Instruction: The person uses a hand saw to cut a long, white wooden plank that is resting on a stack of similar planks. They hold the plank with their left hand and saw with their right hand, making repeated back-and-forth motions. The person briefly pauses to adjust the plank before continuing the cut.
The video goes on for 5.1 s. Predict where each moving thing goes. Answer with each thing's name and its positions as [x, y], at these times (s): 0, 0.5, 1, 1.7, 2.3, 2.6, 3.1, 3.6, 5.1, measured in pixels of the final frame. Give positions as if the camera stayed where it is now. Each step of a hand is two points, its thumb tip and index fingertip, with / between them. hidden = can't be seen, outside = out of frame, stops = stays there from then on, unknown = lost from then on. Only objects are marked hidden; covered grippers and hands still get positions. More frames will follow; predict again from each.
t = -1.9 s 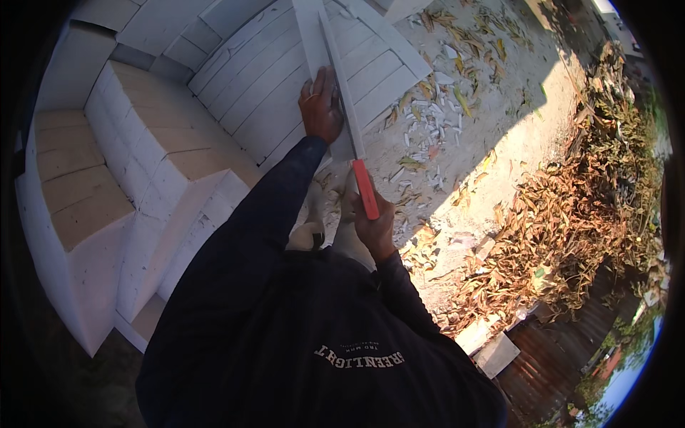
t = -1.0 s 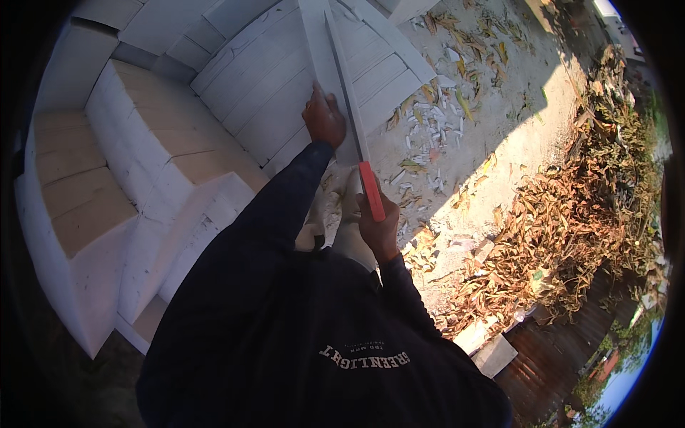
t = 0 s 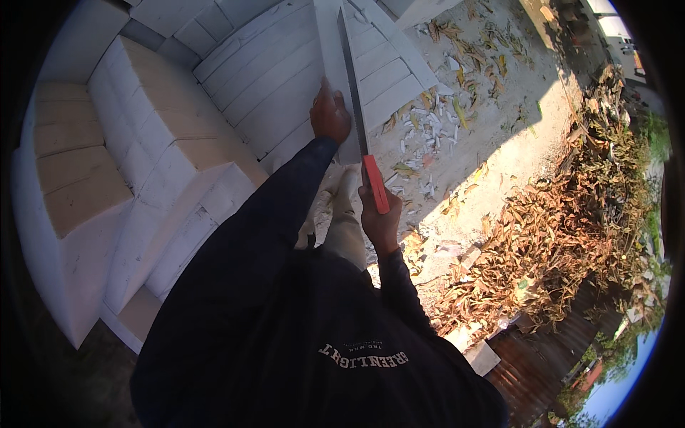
hand saw with red handle: [358, 110] [359, 103] [358, 99] [360, 97] [362, 122] [357, 113] [362, 120] [361, 93] [363, 93]
long white plank-like block: [338, 68] [344, 72] [339, 57] [342, 61] [339, 56] [336, 57] [340, 55] [343, 54] [343, 50]
right hand: [361, 180]/[365, 186] [360, 176]/[364, 181] [360, 178]/[364, 173] [358, 177]/[368, 156] [363, 199]/[373, 179] [360, 188]/[363, 193] [365, 195]/[370, 185] [370, 172]/[374, 176] [373, 167]/[377, 170]

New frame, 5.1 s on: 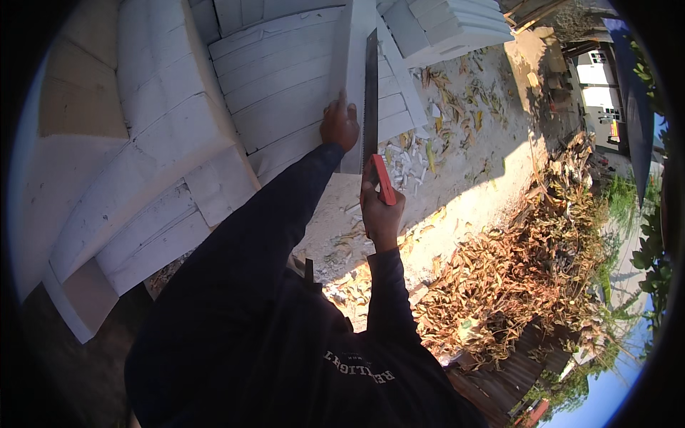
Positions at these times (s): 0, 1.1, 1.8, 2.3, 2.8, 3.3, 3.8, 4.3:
hand saw with red handle: [371, 117] [371, 122] [374, 123] [372, 146] [368, 129] [360, 150] [366, 154] [362, 158]
long white plank-like block: [359, 75] [358, 76] [359, 77] [357, 78] [356, 82] [350, 85] [353, 80] [355, 91]
right hand: [365, 185]/[367, 190] [367, 198]/[367, 195] [368, 203]/[372, 207] [365, 216]/[365, 220] [354, 202]/[360, 188] [347, 228]/[360, 205] [356, 216]/[357, 221] [341, 232]/[358, 213]

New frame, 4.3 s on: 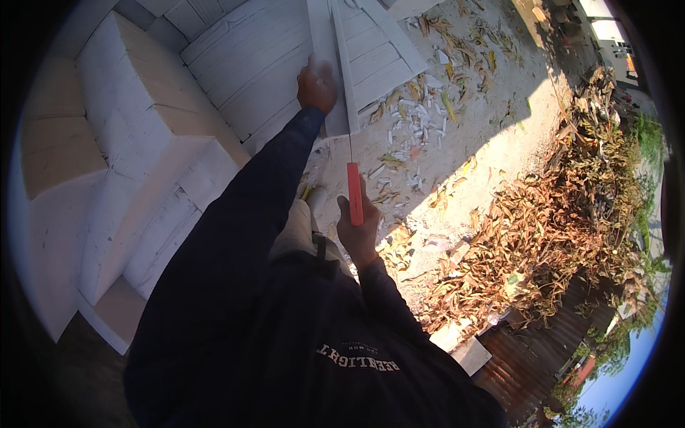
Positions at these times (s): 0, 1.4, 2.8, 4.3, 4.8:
hand saw with red handle: [348, 116] [345, 99] [354, 137] [353, 145] [351, 131]
right hand: [342, 200]/[357, 176] [352, 181]/[355, 185] [359, 211]/[362, 210] [359, 215]/[362, 215] [359, 215]/[365, 193]

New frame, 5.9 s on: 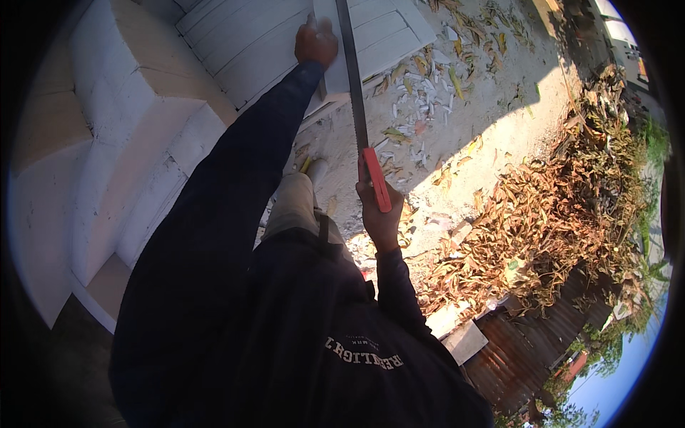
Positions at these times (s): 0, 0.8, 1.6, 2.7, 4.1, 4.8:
hand saw with red handle: [356, 94] [353, 77] [355, 91] [353, 104] [358, 109] [348, 104]
long white plank-like block: [331, 28] [330, 11] [332, 23] [328, 11] [324, 19] [325, 18]
left hand: [327, 20]/[315, 16] [325, 21]/[316, 16] [326, 19]/[313, 14] [317, 17]/[315, 20] [322, 41]/[307, 31] [326, 43]/[308, 34]
right hand: [361, 188]/[363, 189] [357, 164]/[362, 148] [356, 175]/[362, 184] [358, 198]/[367, 177] [355, 201]/[372, 176] [344, 197]/[364, 168]

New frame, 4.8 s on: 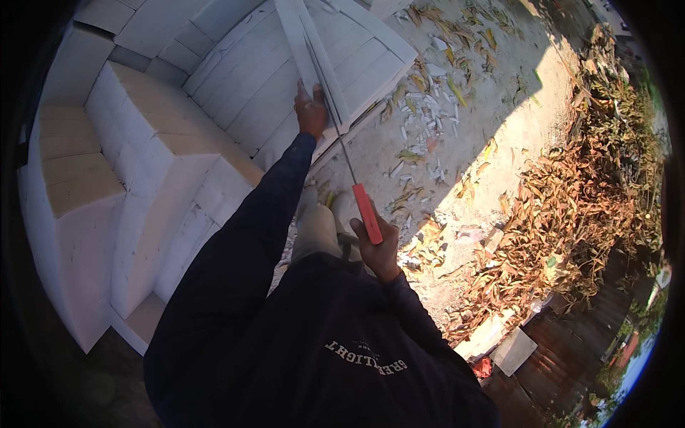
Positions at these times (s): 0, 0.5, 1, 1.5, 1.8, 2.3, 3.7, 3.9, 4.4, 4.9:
hand saw with red handle: [341, 138] [340, 139] [340, 136] [341, 137] [342, 138] [339, 136] [329, 88] stops
long white plank-like block: [311, 62] [313, 63] [317, 62] [317, 63] [317, 63] [320, 67] [309, 48] stops
left hand: [317, 85]/[300, 80] [316, 86]/[302, 79] [319, 87]/[304, 79] [320, 89]/[303, 80] [321, 88]/[303, 80] [321, 89]/[303, 81] [306, 61]/[298, 56] [306, 58]/[298, 54] [314, 56]/[297, 52] [313, 57]/[295, 53]
right hand: [353, 222]/[367, 193] [352, 223]/[366, 195] [355, 220]/[367, 194] [356, 224]/[369, 197] [355, 224]/[368, 198] [353, 222]/[366, 195] [347, 159]/[357, 163] [344, 157]/[353, 160] [337, 164]/[351, 142] [335, 166]/[350, 144]

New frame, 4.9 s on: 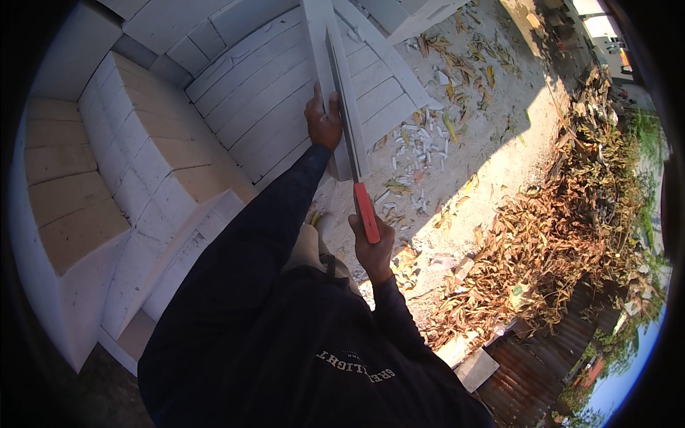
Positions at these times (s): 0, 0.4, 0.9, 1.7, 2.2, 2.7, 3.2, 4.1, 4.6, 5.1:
right hand: [350, 219]/[365, 197] [352, 221]/[366, 199] [353, 208]/[358, 200] [355, 202]/[360, 206] [356, 208]/[362, 217] [355, 203]/[360, 212] [357, 213]/[362, 217] [369, 221]/[375, 228] [369, 216]/[375, 220] [364, 216]/[371, 224]

